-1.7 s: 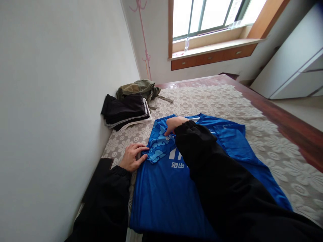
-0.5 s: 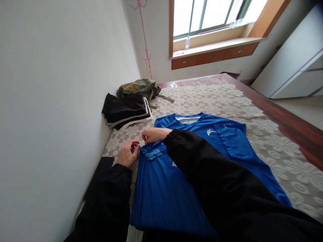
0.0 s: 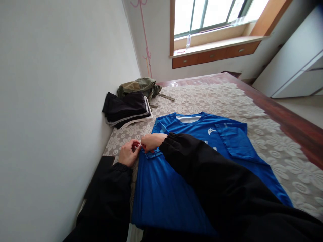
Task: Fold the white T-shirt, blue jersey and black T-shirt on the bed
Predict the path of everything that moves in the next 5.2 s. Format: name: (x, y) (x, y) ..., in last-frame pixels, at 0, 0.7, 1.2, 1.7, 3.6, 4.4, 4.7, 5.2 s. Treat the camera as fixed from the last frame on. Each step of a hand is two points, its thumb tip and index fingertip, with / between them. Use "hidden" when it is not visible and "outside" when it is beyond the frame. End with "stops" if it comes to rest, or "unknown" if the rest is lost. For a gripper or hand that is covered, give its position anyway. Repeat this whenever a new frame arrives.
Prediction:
left hand: (140, 147)/(139, 145) (138, 149)/(136, 143) (140, 153)/(136, 146) (136, 182)/(132, 177) unknown
right hand: (146, 153)/(148, 153) (142, 148)/(139, 148) (141, 147)/(138, 147) (141, 146)/(138, 146) (140, 148)/(138, 149) (142, 136)/(140, 136) (154, 120)/(153, 121) (156, 121)/(157, 120)

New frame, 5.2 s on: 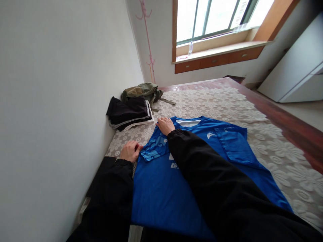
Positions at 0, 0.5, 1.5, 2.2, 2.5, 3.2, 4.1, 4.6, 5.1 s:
left hand: (143, 146)/(139, 151) (138, 148)/(140, 146) (140, 152)/(144, 151) (139, 152)/(140, 151) (140, 152)/(141, 151) (140, 152)/(140, 151) (138, 153)/(141, 153) (143, 151)/(142, 150) (142, 150)/(143, 149)
right hand: (157, 124)/(158, 124) (150, 127)/(152, 126) (148, 162)/(149, 164) (148, 162)/(149, 163) (146, 162)/(148, 161) (145, 161)/(148, 160) (145, 161)/(147, 160) (152, 153)/(149, 142) (150, 170)/(142, 153)

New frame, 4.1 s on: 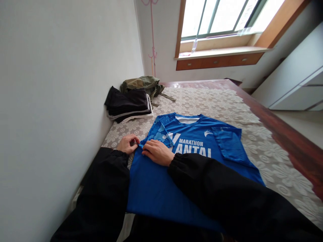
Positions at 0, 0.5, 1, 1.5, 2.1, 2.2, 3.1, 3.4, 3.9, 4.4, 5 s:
left hand: (136, 145)/(139, 145) (141, 143)/(140, 143) (140, 142)/(140, 141) (140, 142)/(140, 141) (140, 143)/(141, 141) (141, 143)/(141, 141) (144, 146)/(143, 143) (145, 149)/(143, 142) (148, 151)/(152, 138) (162, 137)/(163, 131) (196, 139)/(199, 130)
right hand: (142, 153)/(144, 152) (150, 146)/(147, 135) (147, 162)/(140, 145) (149, 152)/(149, 152) (147, 153)/(144, 143) (147, 154)/(144, 141) (150, 145)/(153, 130) (150, 149)/(154, 129) (160, 155)/(159, 134) (240, 131)/(237, 127) (240, 133)/(236, 129)

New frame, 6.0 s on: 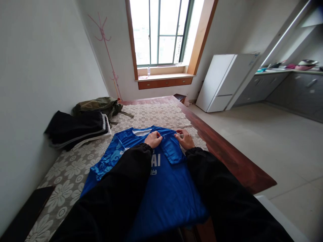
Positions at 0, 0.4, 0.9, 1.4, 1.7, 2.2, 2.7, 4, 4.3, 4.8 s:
blue marathon jersey: (150, 177) (149, 177) (148, 177) (148, 176) (147, 176) (147, 177) (147, 177) (143, 176) stops
left hand: (161, 138)/(160, 138) (156, 145)/(157, 143) (157, 145)/(156, 140) (163, 150)/(163, 146) (167, 156)/(166, 148) (166, 156)/(164, 145) (179, 177)/(183, 165) (123, 146)/(126, 139) (123, 147)/(123, 139) (124, 146)/(117, 138)
right hand: (175, 135)/(176, 132) (171, 140)/(174, 132) (169, 144)/(169, 133) (168, 143)/(167, 133) (168, 142)/(168, 132) (167, 144)/(167, 133) (172, 137)/(170, 132) (169, 150)/(166, 143) (154, 144)/(155, 136) (152, 149)/(154, 138)

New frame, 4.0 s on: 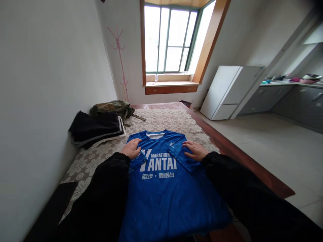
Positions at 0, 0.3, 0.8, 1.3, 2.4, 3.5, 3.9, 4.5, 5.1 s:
left hand: (140, 147)/(142, 141) (138, 149)/(138, 141) (139, 148)/(132, 139) (140, 149)/(132, 140) (140, 148)/(131, 140) (140, 151)/(131, 139) (139, 147)/(129, 138) (139, 154)/(127, 141) (141, 149)/(127, 139)
right hand: (184, 154)/(180, 147) (169, 148)/(169, 139) (166, 152)/(167, 141) (166, 156)/(167, 143) (177, 145)/(184, 138) (176, 146)/(182, 137) (174, 148)/(181, 138) (174, 147)/(179, 134) unknown

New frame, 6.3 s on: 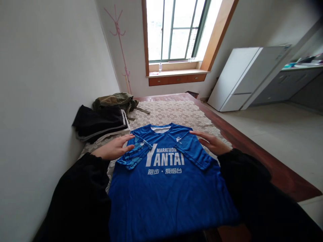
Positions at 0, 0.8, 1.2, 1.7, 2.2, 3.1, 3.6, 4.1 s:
left hand: (134, 146)/(136, 137) (138, 186)/(139, 164) (138, 175)/(142, 162) (147, 155)/(149, 144) (145, 147)/(144, 138) (148, 144)/(137, 135) (121, 224)/(116, 199) outside
right hand: (197, 140)/(188, 133) (206, 191)/(198, 169) (203, 171)/(192, 159) (181, 153)/(175, 144) (183, 144)/(177, 140) (178, 142)/(178, 134) (274, 227)/(255, 229) (219, 234)/(210, 219)

